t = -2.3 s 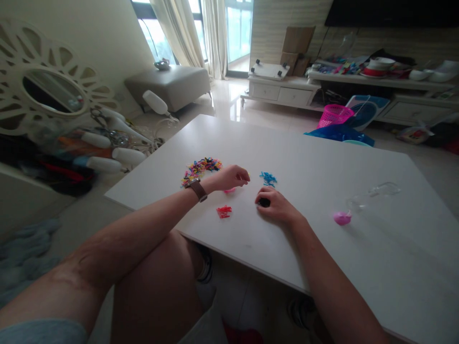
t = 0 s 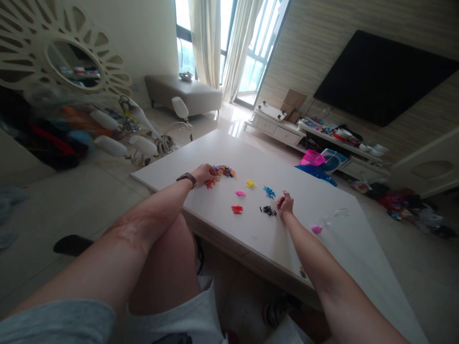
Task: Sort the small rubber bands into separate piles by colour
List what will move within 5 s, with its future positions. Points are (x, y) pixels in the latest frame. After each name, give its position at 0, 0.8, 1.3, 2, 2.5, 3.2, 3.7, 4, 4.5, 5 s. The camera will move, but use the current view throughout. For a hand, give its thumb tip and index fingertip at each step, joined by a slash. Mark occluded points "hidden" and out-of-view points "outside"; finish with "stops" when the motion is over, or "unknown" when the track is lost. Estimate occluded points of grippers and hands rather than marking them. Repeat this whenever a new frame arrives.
left hand: (219, 181)/(216, 178) (216, 174)/(217, 172) (209, 175)/(212, 172) (211, 172)/(212, 169) (217, 171)/(218, 169) (240, 191)/(241, 191) (241, 193)/(244, 190) (244, 190)/(246, 187) (252, 196)/(253, 199) (250, 192)/(252, 192)
right hand: (285, 190)/(283, 202) (284, 189)/(281, 201) (283, 188)/(281, 201) (287, 190)/(283, 202) (289, 190)/(284, 203) (288, 191)/(284, 203) (290, 191)/(285, 203) (295, 193)/(287, 205) (294, 191)/(284, 201) (281, 191)/(277, 201)

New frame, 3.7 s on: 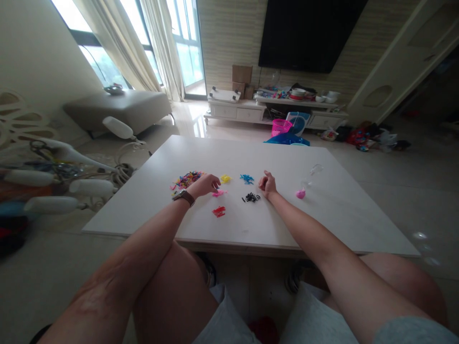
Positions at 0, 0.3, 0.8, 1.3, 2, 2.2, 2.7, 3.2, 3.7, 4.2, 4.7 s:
left hand: (218, 192)/(220, 188) (219, 188)/(220, 184) (230, 190)/(232, 193) (226, 188)/(229, 187) (237, 185)/(238, 182) (237, 184)/(237, 180) (235, 181)/(233, 179) (238, 183)/(236, 181) (233, 178)/(233, 180) (238, 184)/(238, 181) (239, 183)/(239, 184)
right hand: (264, 169)/(264, 183) (270, 169)/(266, 184) (267, 168)/(261, 182) (254, 175)/(255, 186) (241, 184)/(239, 186) (241, 183)/(240, 186) (245, 179)/(245, 182) (243, 180)/(243, 182) (246, 178)/(246, 182) (244, 180)/(244, 184) (241, 183)/(242, 184)

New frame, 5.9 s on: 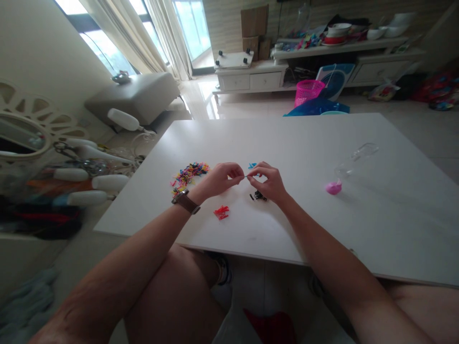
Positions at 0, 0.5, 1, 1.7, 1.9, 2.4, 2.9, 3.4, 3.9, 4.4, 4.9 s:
blue rubber band: (245, 176) (245, 174) (241, 175) (264, 168) (263, 169) hidden hidden hidden hidden hidden hidden
left hand: (243, 179)/(243, 180) (240, 176)/(239, 177) (239, 176)/(238, 177) (224, 166)/(225, 163) (210, 161)/(209, 158) (187, 175)/(185, 175) (187, 179)/(185, 179) (188, 179)/(186, 177) (190, 174)/(185, 179) (190, 179)/(187, 177) (193, 189)/(192, 187)
right hand: (249, 177)/(248, 180) (251, 174)/(251, 178) (248, 177)/(248, 175) (265, 167)/(265, 169) (265, 168)/(265, 169) (266, 167)/(267, 168) (267, 167)/(267, 169) (267, 167)/(267, 169) (274, 161)/(276, 148) (257, 171)/(256, 177) (260, 168)/(256, 158)

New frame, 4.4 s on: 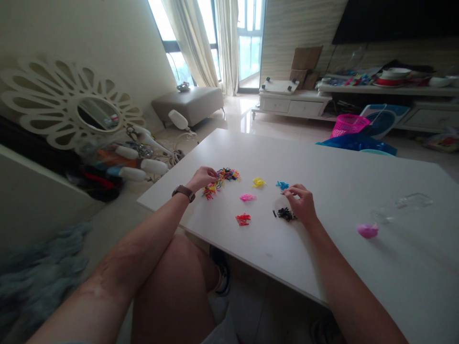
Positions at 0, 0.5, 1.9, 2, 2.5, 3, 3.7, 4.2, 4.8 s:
black rubber band: hidden hidden (259, 193) (264, 196) (286, 194) (283, 205) hidden hidden hidden
blue rubber band: hidden hidden hidden hidden hidden (260, 195) (271, 195) stops
left hand: (221, 181)/(219, 179) (222, 190)/(221, 189) (260, 196)/(257, 194) (265, 200)/(262, 196) (264, 196)/(262, 195) (257, 195)/(261, 195) (271, 199)/(272, 194) (268, 195)/(271, 191) (267, 194)/(271, 191)
right hand: (286, 191)/(283, 196) (290, 189)/(289, 178) (268, 198)/(266, 196) (267, 198)/(265, 199) (287, 193)/(287, 196) (283, 202)/(287, 206) (273, 196)/(270, 197) stops

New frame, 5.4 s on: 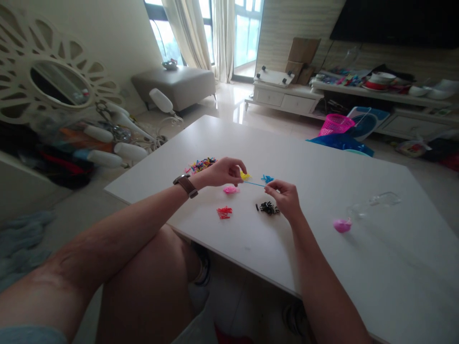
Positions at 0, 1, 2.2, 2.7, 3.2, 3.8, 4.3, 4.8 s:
left hand: (247, 185)/(246, 177) (208, 161)/(205, 159) (196, 177)/(193, 176) (197, 178)/(193, 175) (195, 171)/(191, 172) (187, 171)/(184, 170) (187, 172)/(188, 172) (191, 174)/(190, 170)
right hand: (265, 187)/(265, 191) (281, 181)/(281, 183) (274, 183)/(270, 180) (293, 179)/(294, 166) (294, 179)/(292, 174) (275, 185)/(277, 171) (279, 184)/(285, 171) (269, 190)/(265, 176)

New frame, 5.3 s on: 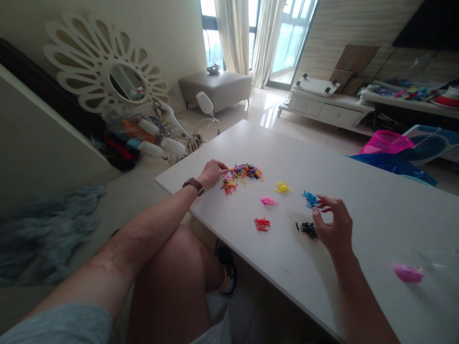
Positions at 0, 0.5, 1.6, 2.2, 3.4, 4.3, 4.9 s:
red rubber band: (229, 170) (229, 172) (278, 209) (279, 210) (268, 222) hidden hidden
pink rubber band: hidden hidden hidden hidden (260, 200) (271, 214) (276, 212)
left hand: (229, 172)/(228, 172) (228, 173)/(228, 173) (276, 211)/(273, 209) (281, 215)/(282, 209) (265, 202)/(264, 193) (270, 219)/(266, 216) (273, 216)/(269, 215)
right hand: (315, 209)/(315, 196) (326, 208)/(346, 193) (281, 215)/(277, 210) (282, 215)/(279, 211) (268, 223)/(269, 224) (277, 216)/(276, 219) (280, 213)/(280, 216)

